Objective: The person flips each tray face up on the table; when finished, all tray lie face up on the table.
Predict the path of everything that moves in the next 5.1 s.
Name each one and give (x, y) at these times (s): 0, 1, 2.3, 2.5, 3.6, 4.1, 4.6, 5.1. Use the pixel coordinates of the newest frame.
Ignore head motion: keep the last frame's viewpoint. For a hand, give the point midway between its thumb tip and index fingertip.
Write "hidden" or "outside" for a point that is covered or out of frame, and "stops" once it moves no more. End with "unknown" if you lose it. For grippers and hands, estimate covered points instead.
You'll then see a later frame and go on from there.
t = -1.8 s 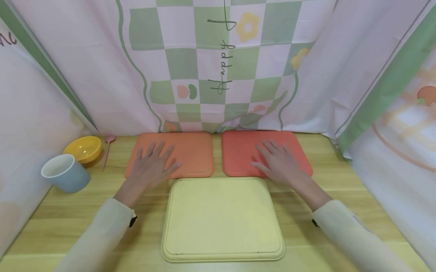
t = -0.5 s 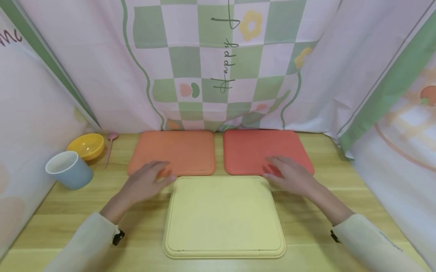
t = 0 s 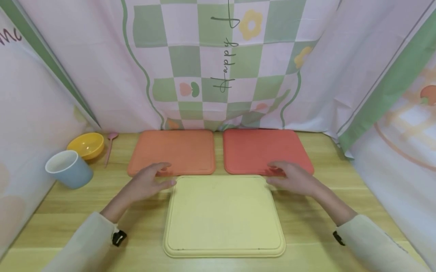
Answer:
yellow tray: (223, 214) (223, 214) (220, 213) (219, 213) (221, 200) (218, 184) (213, 171) (215, 159)
left hand: (183, 172) (185, 186) (184, 185) (182, 185) (181, 176) (176, 154) (175, 130) (184, 103)
right hand: (276, 171) (281, 183) (276, 186) (274, 185) (274, 170) (274, 154) (270, 150) (264, 150)

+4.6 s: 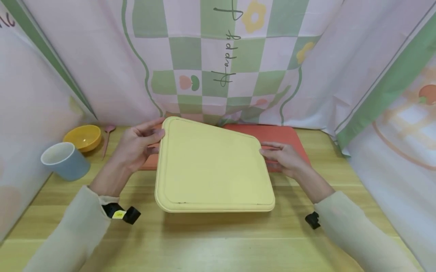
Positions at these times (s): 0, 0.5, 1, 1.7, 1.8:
yellow tray: (213, 166) (215, 154) (217, 149) (220, 142) (220, 140)
left hand: (175, 124) (185, 97) (196, 86) (203, 76) (205, 73)
right hand: (269, 146) (263, 146) (264, 138) (240, 127) (238, 124)

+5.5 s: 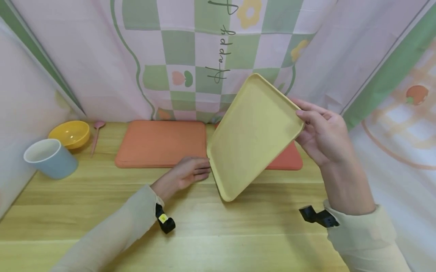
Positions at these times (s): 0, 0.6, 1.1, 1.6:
yellow tray: (251, 137) (257, 134) (250, 127) (242, 131)
left hand: (218, 160) (217, 156) (205, 146) (194, 140)
right hand: (302, 105) (316, 104) (315, 103) (307, 109)

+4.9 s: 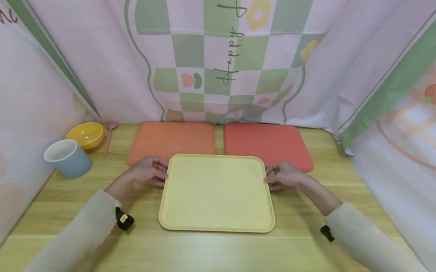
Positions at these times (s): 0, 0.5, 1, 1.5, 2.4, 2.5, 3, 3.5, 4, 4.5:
yellow tray: (217, 193) (217, 200) (216, 204) stops
left hand: (178, 172) (176, 179) (175, 184) (176, 173) (195, 153) (197, 151) (209, 142) (220, 135) (227, 130) (230, 128)
right hand: (273, 179) (274, 186) (274, 189) (275, 186) (281, 163) (281, 160) (284, 150) (290, 141) (297, 135) (301, 133)

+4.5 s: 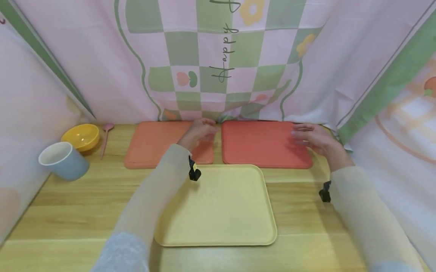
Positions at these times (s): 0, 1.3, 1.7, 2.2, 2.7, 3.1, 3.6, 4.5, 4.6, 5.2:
left hand: (227, 126) (234, 131) (236, 132) (234, 132) (233, 128) (235, 129) (236, 122) (240, 117) stops
right hand: (300, 130) (311, 138) (310, 137) (310, 136) (311, 137) (309, 137) (309, 139) (301, 131) (299, 130) (284, 128)

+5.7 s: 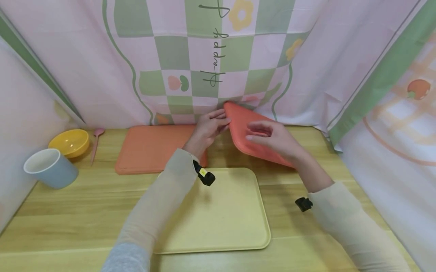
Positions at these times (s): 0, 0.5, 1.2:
red tray: (254, 134) (251, 123) (251, 113)
left hand: (237, 114) (240, 107) (248, 93)
right hand: (256, 131) (249, 133) (259, 119)

